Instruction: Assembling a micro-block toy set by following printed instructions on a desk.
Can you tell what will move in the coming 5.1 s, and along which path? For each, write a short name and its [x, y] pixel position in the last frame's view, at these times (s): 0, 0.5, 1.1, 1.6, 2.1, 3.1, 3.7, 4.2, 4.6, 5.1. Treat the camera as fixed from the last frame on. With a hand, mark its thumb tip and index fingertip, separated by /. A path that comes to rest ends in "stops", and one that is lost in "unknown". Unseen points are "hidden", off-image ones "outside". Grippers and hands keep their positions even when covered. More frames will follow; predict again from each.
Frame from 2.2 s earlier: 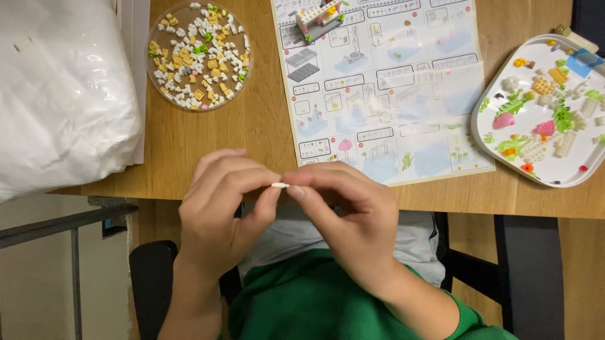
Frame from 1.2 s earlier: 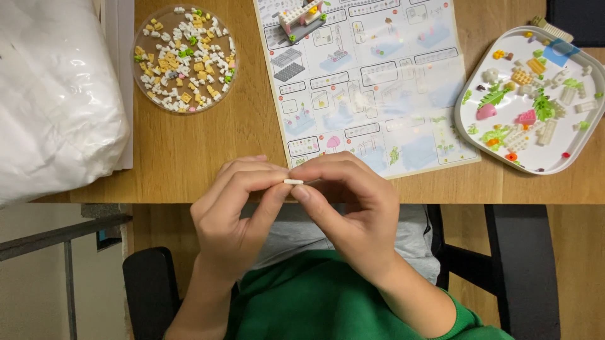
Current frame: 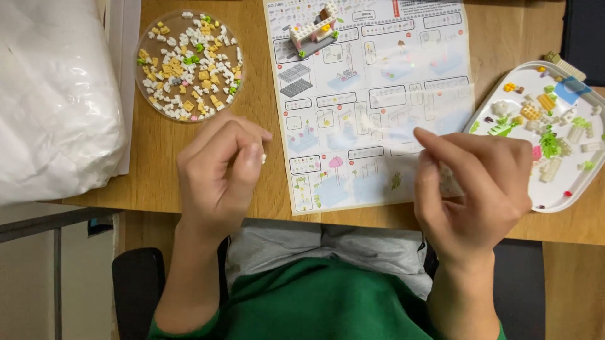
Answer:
small white block piece: [263, 159] [270, 121] [274, 127] [271, 122] [271, 122] hidden hidden hidden hidden hidden
left hand: [253, 143]/[258, 167] [270, 125]/[278, 115] [283, 129]/[276, 122] [279, 128]/[277, 116] [270, 124]/[279, 117] [272, 125]/[279, 121] [274, 124]/[278, 121] stops
right hand: [435, 143]/[421, 134] [367, 162]/[371, 130] [362, 164]/[364, 137] [369, 163]/[363, 162] stops

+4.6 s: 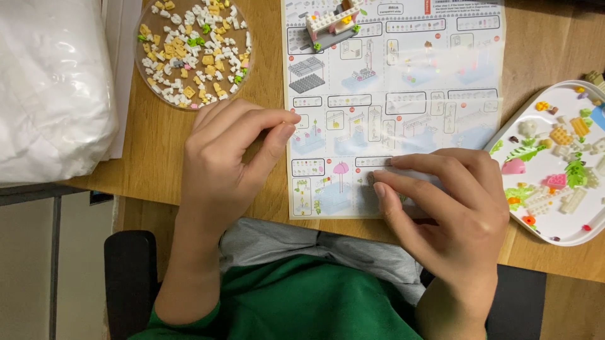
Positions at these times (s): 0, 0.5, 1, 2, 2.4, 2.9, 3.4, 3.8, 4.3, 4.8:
left hand: [290, 125]/[292, 120] [291, 125]/[293, 121] [296, 130]/[296, 118] [309, 142]/[291, 129] [307, 140]/[291, 124] [306, 136]/[294, 122] [306, 136]/[295, 122] [300, 131]/[296, 123] [299, 129]/[297, 120] [308, 139]/[295, 125]

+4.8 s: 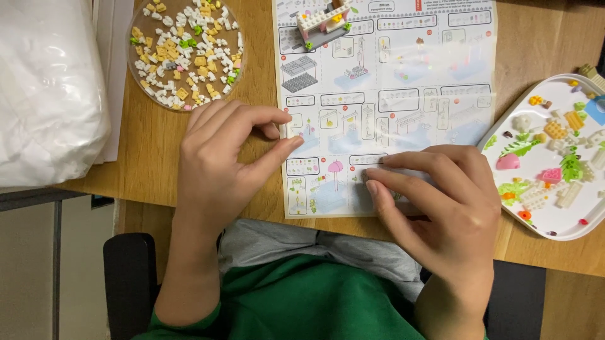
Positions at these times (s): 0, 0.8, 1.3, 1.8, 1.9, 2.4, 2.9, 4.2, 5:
small white block piece: [283, 131] [285, 135] [283, 136] [308, 192] [307, 203] [388, 172] [435, 191] [438, 177] [347, 165]
partly built micro-block model: [323, 25] [323, 25] [323, 25] [323, 25] [323, 25] [323, 25] [339, 26] [312, 106] [313, 172]
left hand: [301, 137]/[287, 124] [304, 141]/[282, 129] [302, 139]/[287, 127] [320, 201]/[303, 175] [316, 214]/[304, 190] [332, 193]/[321, 138] [344, 43]/[348, 3] [326, 115]/[333, 84] [325, 192]/[328, 161]
right hand: [374, 173]/[369, 172] [374, 175]/[369, 173] [375, 174]/[371, 173] [336, 216]/[332, 180] [326, 220]/[317, 190] [389, 181]/[389, 176] [437, 194]/[439, 193] [438, 184]/[439, 179] [352, 169]/[353, 164]

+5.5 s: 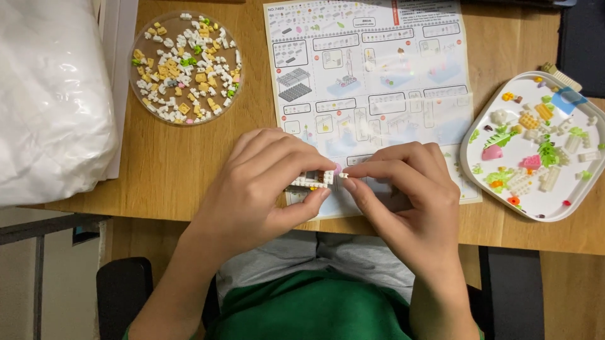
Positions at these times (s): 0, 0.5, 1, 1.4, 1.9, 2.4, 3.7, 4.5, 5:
partly built micro-block model: [313, 180] [325, 186] [336, 187] [338, 187] [343, 188] [334, 183] [311, 151] [313, 152] [311, 158]
left hand: [330, 186]/[332, 169] [338, 191]/[343, 172] [341, 190]/[352, 172] [342, 189]/[352, 168] [340, 189]/[354, 171] [340, 187]/[346, 168] [335, 163]/[327, 135] [331, 159]/[326, 137] [319, 172]/[328, 137]
right hand: [347, 175]/[350, 171] [348, 178]/[351, 175] [352, 175]/[356, 175] [356, 173]/[358, 174] [354, 177]/[357, 177] [352, 173]/[354, 172] [354, 169]/[355, 159] [352, 170]/[352, 162] [378, 165]/[377, 166]

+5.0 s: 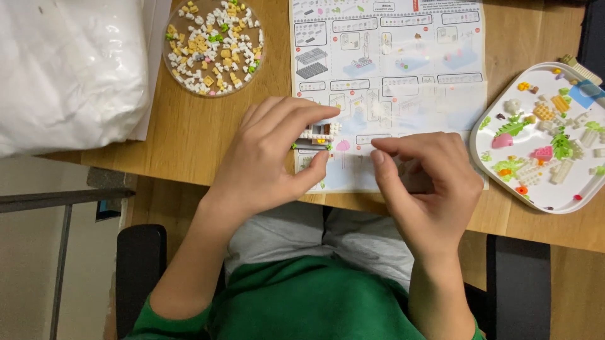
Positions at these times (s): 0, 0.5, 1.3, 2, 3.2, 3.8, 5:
partly built micro-block model: [317, 135] [314, 146] [299, 149] [287, 150] [296, 127] [311, 122] [314, 118]
left hand: [324, 151]/[334, 116] [319, 156]/[336, 125] [302, 154]/[306, 112] [297, 160]/[300, 122] [309, 138]/[310, 99] [323, 136]/[331, 98] [328, 128]/[333, 100]
right hand: [380, 146]/[380, 146] [482, 168]/[477, 157] [357, 163]/[359, 150] [313, 137]/[314, 130] [387, 176]/[398, 132] [466, 220]/[457, 200] [455, 137]/[447, 123]

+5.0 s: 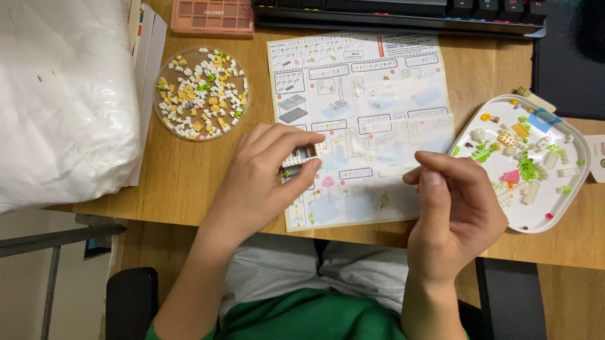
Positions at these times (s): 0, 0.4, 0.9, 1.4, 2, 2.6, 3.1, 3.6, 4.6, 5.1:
partly built micro-block model: [303, 156] [305, 158] [304, 159] [305, 159] [307, 159] [306, 161] [305, 158] [302, 164] [294, 141] [293, 145]
left hand: [317, 165]/[320, 139] [319, 163]/[323, 144] [319, 163]/[324, 143] [319, 163]/[321, 147] [321, 164]/[327, 143] [319, 165]/[323, 142] [316, 165]/[323, 143] [314, 174]/[315, 152] [306, 152]/[305, 127] [304, 153]/[305, 129]
right hand: [434, 169]/[426, 157] [415, 167]/[406, 156] [408, 168]/[398, 157] [410, 167]/[401, 156] [346, 171]/[334, 143] [341, 177]/[329, 145] [339, 176]/[334, 143] [345, 176]/[341, 147] [431, 168]/[414, 149] [419, 166]/[402, 146]

